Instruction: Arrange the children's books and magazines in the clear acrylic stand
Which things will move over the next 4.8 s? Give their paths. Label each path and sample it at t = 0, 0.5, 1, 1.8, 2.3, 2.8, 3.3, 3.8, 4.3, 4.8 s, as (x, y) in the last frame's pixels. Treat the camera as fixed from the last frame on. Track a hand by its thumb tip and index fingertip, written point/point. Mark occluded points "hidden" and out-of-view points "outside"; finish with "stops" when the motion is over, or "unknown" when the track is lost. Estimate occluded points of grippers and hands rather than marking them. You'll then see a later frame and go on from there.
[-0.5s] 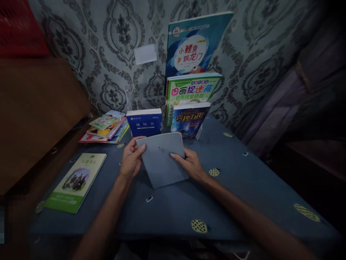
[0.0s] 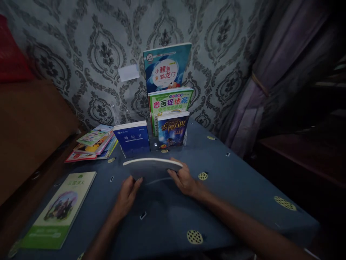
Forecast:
gray-blue notebook: (154, 172) (163, 144) (173, 128) (174, 128) (173, 127) (172, 127) (171, 126) (174, 126) (176, 126) (173, 126)
left hand: (142, 178)/(142, 184) (148, 153)/(149, 156) (159, 137)/(158, 141) (161, 139)/(162, 140) (160, 140)/(160, 138) (160, 140)/(160, 140) (160, 140)/(160, 140) (161, 141)/(159, 142) (165, 123)/(167, 104) (160, 121)/(162, 111)
right hand: (167, 168)/(164, 172) (176, 146)/(177, 152) (185, 127)/(182, 126) (185, 129)/(184, 128) (183, 131)/(184, 131) (180, 133)/(183, 127) (179, 134)/(182, 128) (180, 136)/(184, 132) (187, 129)/(188, 123) (185, 132)/(185, 126)

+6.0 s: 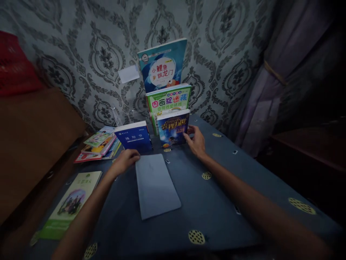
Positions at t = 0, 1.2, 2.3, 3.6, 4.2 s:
left hand: (139, 156)/(139, 159) (168, 140)/(159, 126) (168, 142)/(160, 130) (126, 132)/(119, 125) (124, 132)/(120, 128)
right hand: (183, 133)/(186, 126) (181, 121)/(185, 112) (179, 124)/(183, 118) (145, 142)/(147, 130) (144, 137)/(144, 129)

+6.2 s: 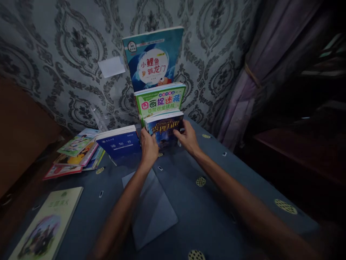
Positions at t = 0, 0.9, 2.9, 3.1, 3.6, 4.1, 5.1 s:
book with boy playing guitar on cover: (78, 142) (78, 142) hidden (93, 204) (112, 216) (98, 208) (110, 199)
left hand: (153, 135)/(150, 128) (131, 181)/(127, 170) unknown
right hand: (173, 130)/(175, 122) (155, 176)/(154, 171) (129, 177)/(129, 170) (129, 177)/(130, 170) (114, 198)/(119, 183) (108, 197)/(109, 176) (113, 201)/(115, 183)

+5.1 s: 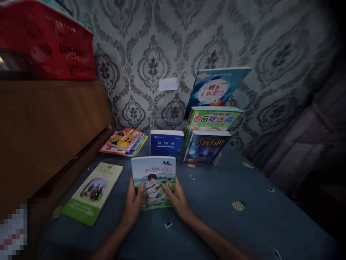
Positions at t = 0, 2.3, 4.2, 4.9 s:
book with boy playing guitar on cover: (155, 183) (163, 206) stops
orange book with historical figures: (124, 139) (123, 139) hidden (135, 166)
left hand: (143, 181)/(140, 173) (112, 143)/(111, 141) unknown
right hand: (163, 184)/(161, 173) (172, 190)/(172, 182) (154, 170)/(154, 173) (142, 159)/(140, 160)

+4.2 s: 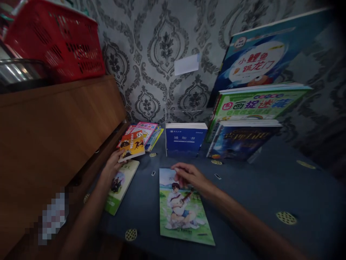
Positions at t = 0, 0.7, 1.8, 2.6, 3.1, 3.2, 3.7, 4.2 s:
orange book with historical figures: hidden (148, 165) (183, 201) (200, 176) stops
pink puzzle book with tiger and fox: (143, 132) (143, 132) (143, 132) (143, 133) (139, 150) (150, 168) (180, 205) (211, 182)
right hand: (171, 168)/(171, 170) (158, 155)/(155, 155) (192, 191)/(189, 193) (195, 189)/(193, 182) (183, 170)/(181, 178) (175, 170)/(172, 178) (192, 203)/(187, 196) (213, 180)/(199, 174)

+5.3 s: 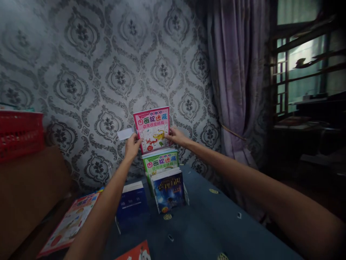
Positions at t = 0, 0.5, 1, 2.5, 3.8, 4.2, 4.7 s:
pink puzzle book with tiger and fox: (154, 130) (146, 118) (151, 130) (155, 139) stops
left hand: (142, 139)/(142, 139) (135, 129)/(134, 127) (140, 139)/(139, 139) (144, 147)/(144, 142) (138, 151)/(139, 150) (142, 163)/(142, 161) (143, 169)/(142, 167)
right hand: (162, 136)/(165, 132) (156, 124)/(158, 121) (160, 133)/(161, 129) (161, 138)/(163, 136) (166, 139)/(167, 139) (170, 156)/(170, 151) (173, 157)/(174, 153)

